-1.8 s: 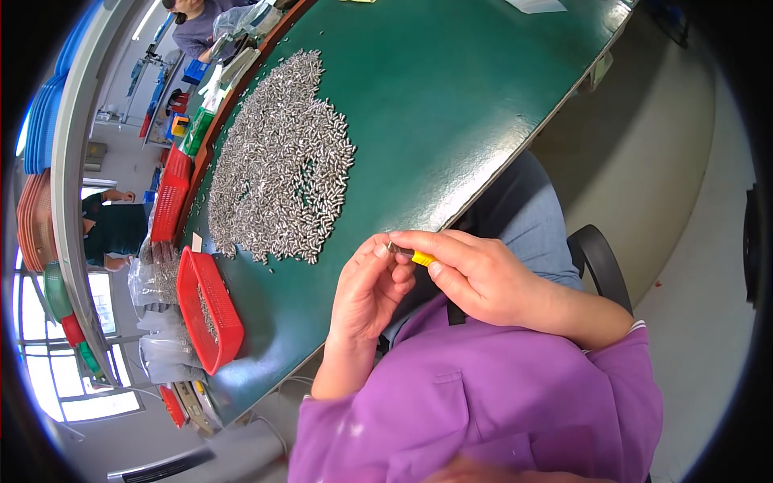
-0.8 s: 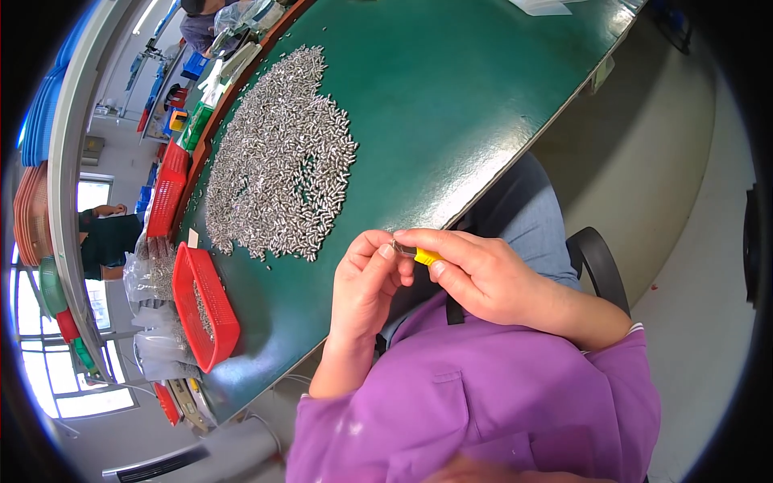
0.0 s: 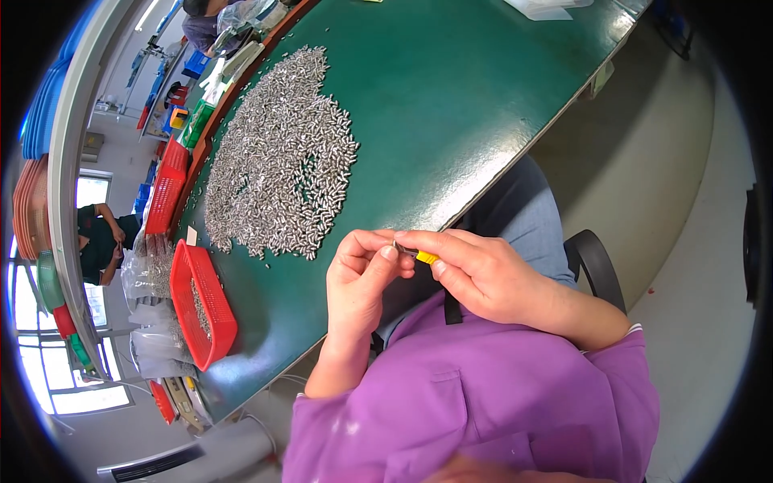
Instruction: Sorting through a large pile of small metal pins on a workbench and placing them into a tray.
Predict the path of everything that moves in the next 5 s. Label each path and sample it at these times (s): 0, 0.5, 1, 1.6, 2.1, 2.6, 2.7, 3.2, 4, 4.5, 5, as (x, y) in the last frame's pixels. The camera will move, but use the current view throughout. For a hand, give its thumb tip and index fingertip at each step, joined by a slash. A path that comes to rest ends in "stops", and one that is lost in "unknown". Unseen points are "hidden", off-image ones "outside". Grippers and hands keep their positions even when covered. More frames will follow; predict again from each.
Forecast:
yellow utility knife: (431, 260) (431, 260) (433, 256) (579, 150) (658, 166) (482, 103) (465, 96) (426, 86) stops
small metal pin: (395, 244) (398, 247) (393, 242) (376, 238) (359, 240) hidden hidden hidden hidden hidden hidden
left hand: (388, 246)/(389, 246) (394, 250)/(382, 241) (389, 245)/(369, 226) (371, 241)/(374, 224) (357, 242)/(359, 233) (341, 241)/(342, 234) (342, 242)/(347, 234) (307, 223)/(320, 216) (299, 221)/(307, 216) (284, 213)/(308, 204) (281, 215)/(310, 210)
right hand: (440, 268)/(405, 233) (437, 274)/(403, 236) (437, 264)/(410, 230) (579, 162)/(565, 119) (641, 156)/(650, 164) (487, 115)/(466, 81) (453, 108)/(431, 81) (344, 171)/(328, 161) (307, 215)/(285, 215) (312, 189)/(297, 183) (320, 191)/(310, 184)

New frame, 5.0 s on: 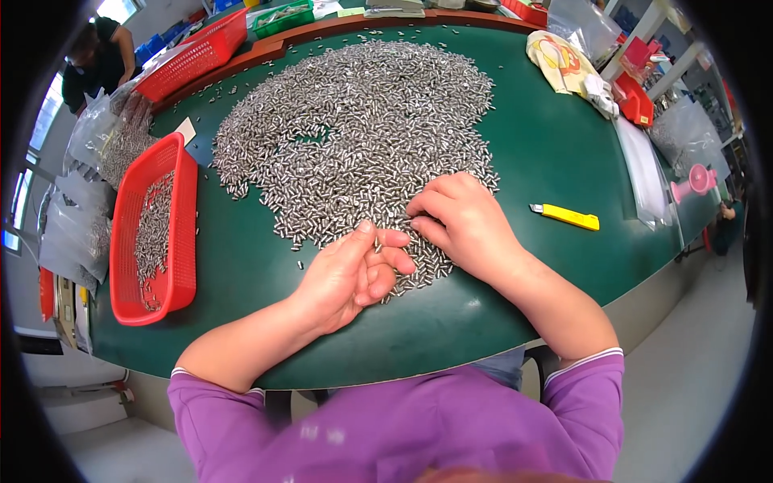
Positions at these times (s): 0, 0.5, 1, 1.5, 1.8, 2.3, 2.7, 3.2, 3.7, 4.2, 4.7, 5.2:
left hand: (364, 220)/(402, 241) (373, 234)/(395, 236) (384, 241)/(397, 236) (389, 240)/(405, 229) (382, 234)/(392, 237) (378, 236)/(394, 224) (389, 240)/(400, 238) (377, 232)/(398, 236) (381, 234)/(397, 239) (376, 238)/(394, 235) (388, 241)/(399, 239) (393, 246)/(400, 242)
right hand: (419, 224)/(415, 210) (444, 213)/(438, 199) (427, 215)/(420, 205) (408, 241)/(385, 205) (408, 239)/(382, 209) (418, 224)/(421, 213) (410, 235)/(400, 218) (418, 220)/(418, 212) (416, 230)/(408, 213) (425, 223)/(423, 212) (412, 233)/(405, 223) (405, 256)/(388, 235)

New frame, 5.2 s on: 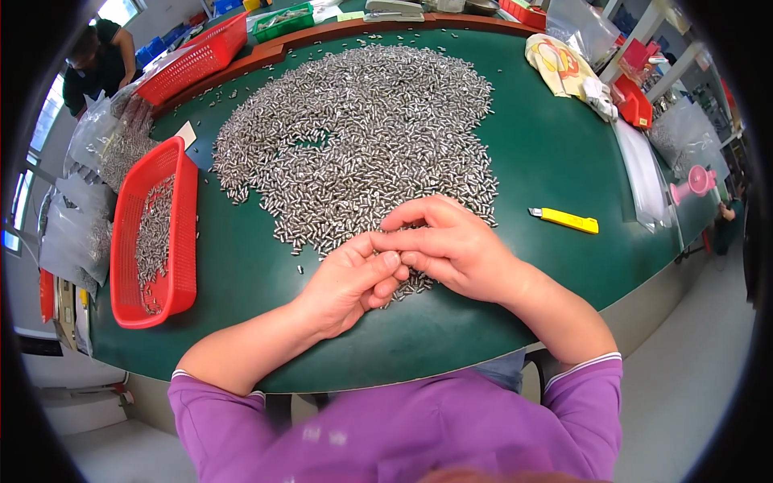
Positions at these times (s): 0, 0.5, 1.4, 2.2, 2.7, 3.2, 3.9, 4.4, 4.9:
left hand: (392, 251)/(399, 247) (379, 240)/(399, 246) (377, 243)/(398, 244) (379, 236)/(396, 243) (384, 240)/(398, 238) (391, 246)/(398, 240) (385, 242)/(399, 236) (379, 235)/(394, 245) (389, 250)/(398, 244)
right hand: (404, 262)/(387, 241) (429, 227)/(427, 219) (417, 220)/(406, 212) (421, 223)/(410, 202) (405, 242)/(388, 221) (405, 249)/(378, 211) (411, 231)/(399, 212) (422, 226)/(414, 211) (406, 247)/(394, 238)

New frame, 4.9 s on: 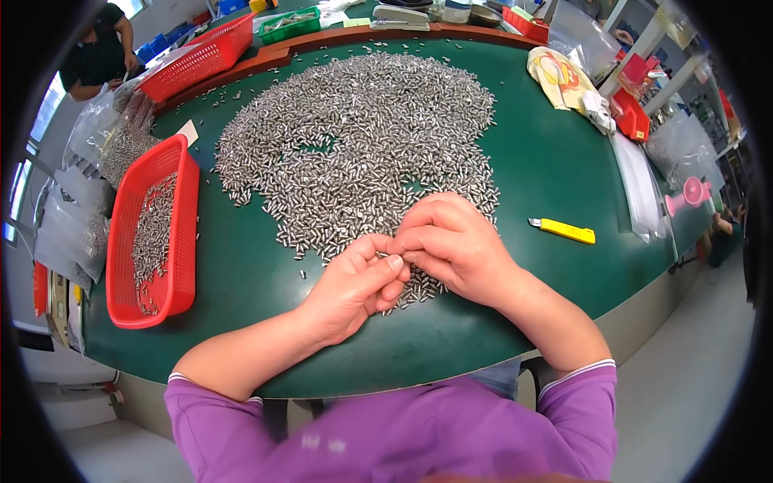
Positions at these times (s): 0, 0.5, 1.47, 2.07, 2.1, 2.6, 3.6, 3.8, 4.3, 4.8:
left hand: (394, 257)/(402, 251) (382, 250)/(398, 251) (383, 244)/(403, 249) (389, 248)/(405, 252) (388, 248)/(404, 253) (379, 244)/(400, 249) (383, 245)/(400, 254) (387, 250)/(401, 252) (393, 254)/(401, 249) (390, 248)/(398, 252)
right hand: (410, 254)/(400, 245) (428, 225)/(424, 218) (427, 227)/(424, 217) (410, 255)/(408, 234) (412, 253)/(408, 229) (427, 218)/(430, 210) (420, 232)/(416, 219) (419, 227)/(420, 218) (407, 259)/(401, 244) (413, 253)/(407, 235)

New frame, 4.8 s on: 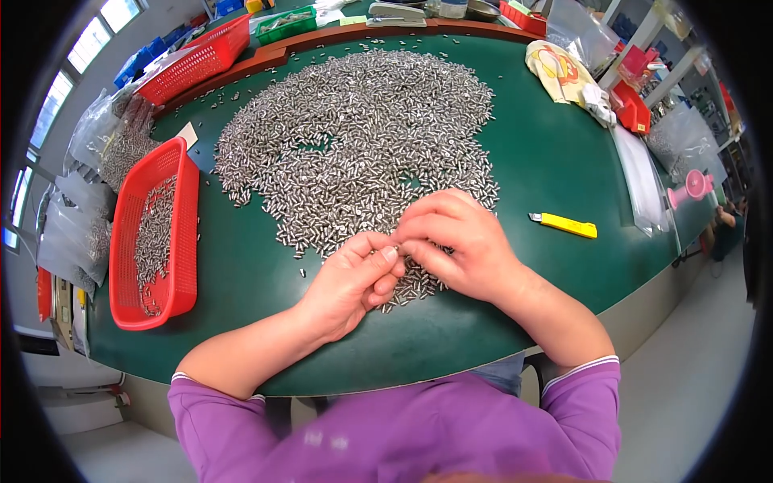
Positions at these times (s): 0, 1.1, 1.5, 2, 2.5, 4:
right hand: (412, 249)/(406, 232) (439, 221)/(432, 203) (424, 221)/(419, 206) (429, 227)/(424, 215) (440, 218)/(437, 204) (411, 238)/(400, 222)

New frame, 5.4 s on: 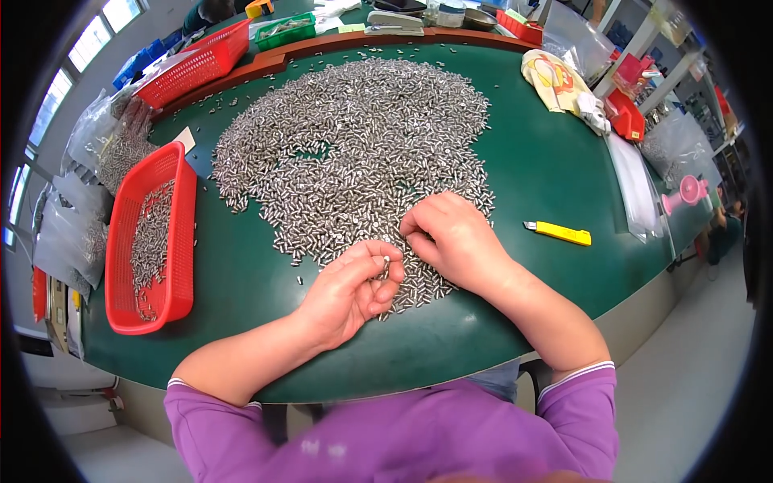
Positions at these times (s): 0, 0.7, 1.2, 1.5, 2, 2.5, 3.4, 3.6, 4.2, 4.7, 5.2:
right hand: (414, 235)/(413, 229) (410, 238)/(414, 228) (422, 227)/(416, 210) (420, 226)/(419, 214) (420, 223)/(420, 215) (407, 250)/(397, 235) (413, 232)/(413, 223) (408, 245)/(408, 237) (409, 236)/(404, 222) (400, 261)/(394, 245) (402, 261)/(402, 243)

